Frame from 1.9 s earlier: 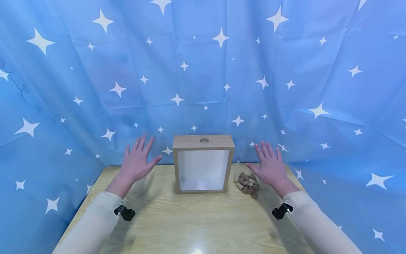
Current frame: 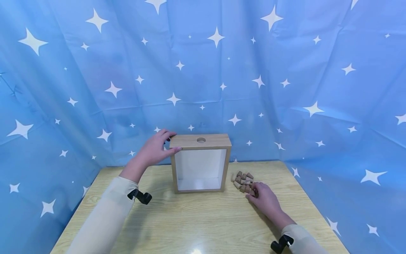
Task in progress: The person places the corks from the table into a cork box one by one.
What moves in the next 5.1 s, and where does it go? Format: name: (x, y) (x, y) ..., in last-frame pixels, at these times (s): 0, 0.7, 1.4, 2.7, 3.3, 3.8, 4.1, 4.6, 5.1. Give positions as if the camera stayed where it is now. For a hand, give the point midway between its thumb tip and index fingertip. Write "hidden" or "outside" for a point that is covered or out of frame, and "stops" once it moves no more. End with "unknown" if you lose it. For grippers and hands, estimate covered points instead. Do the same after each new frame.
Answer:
brown cork: (251, 190) (247, 173) (240, 142) (206, 137) (202, 138) (185, 184) stops
right hand: (254, 194) (249, 173) (241, 143) (212, 138) (206, 137) (205, 139) (208, 139) (233, 143) (252, 166)

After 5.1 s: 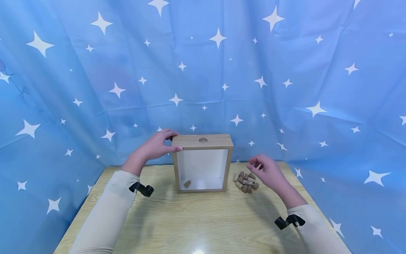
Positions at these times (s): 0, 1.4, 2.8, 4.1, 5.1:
brown cork: (255, 186) (255, 185) (259, 181) (248, 161) (240, 138)
right hand: (253, 166) (260, 187) (259, 181) (252, 161) (246, 139)

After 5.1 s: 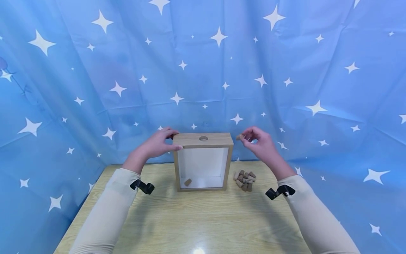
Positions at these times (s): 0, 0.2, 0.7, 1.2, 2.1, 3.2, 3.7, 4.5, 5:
brown cork: (240, 137) (236, 135) (225, 130) (206, 134) (185, 176) stops
right hand: (247, 138) (244, 136) (231, 131) (214, 133) (210, 136) (247, 144) (253, 165) (255, 186) (253, 188)

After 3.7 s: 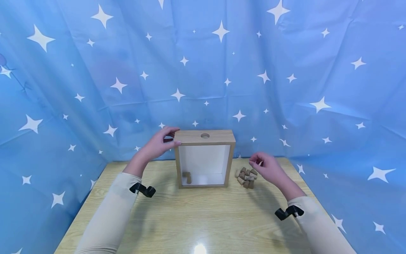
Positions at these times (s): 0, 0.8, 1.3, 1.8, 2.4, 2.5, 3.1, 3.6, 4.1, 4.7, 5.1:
brown cork: (251, 185) (251, 185) (251, 184) (252, 184) (254, 182) (253, 180) (251, 174) (249, 168) (249, 161) (248, 157) (244, 152)
right hand: (255, 163) (257, 184) (255, 185) (255, 186) (257, 184) (257, 182) (254, 176) (252, 170) (252, 163) (252, 158) (252, 156)

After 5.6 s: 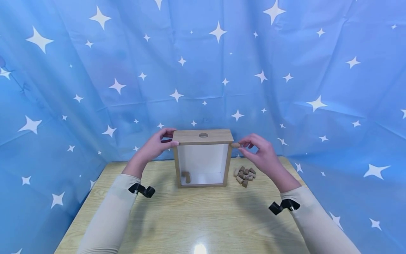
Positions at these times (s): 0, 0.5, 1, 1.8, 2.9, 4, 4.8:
brown cork: (236, 145) (226, 138) (212, 133) (203, 134) (193, 180) stops
right hand: (244, 147) (233, 139) (218, 132) (208, 134) (219, 136) (253, 160) (251, 179)

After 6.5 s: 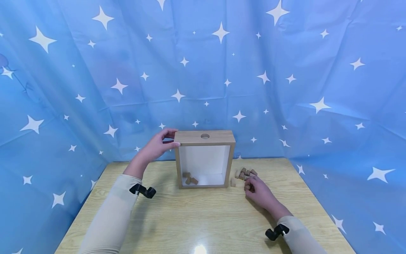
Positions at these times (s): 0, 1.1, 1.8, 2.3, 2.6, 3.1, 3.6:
brown cork: (247, 187) (244, 181) (243, 175) (243, 166) (244, 158) (244, 148) (241, 140)
right hand: (252, 189) (248, 183) (248, 175) (249, 168) (250, 160) (251, 150) (247, 143)

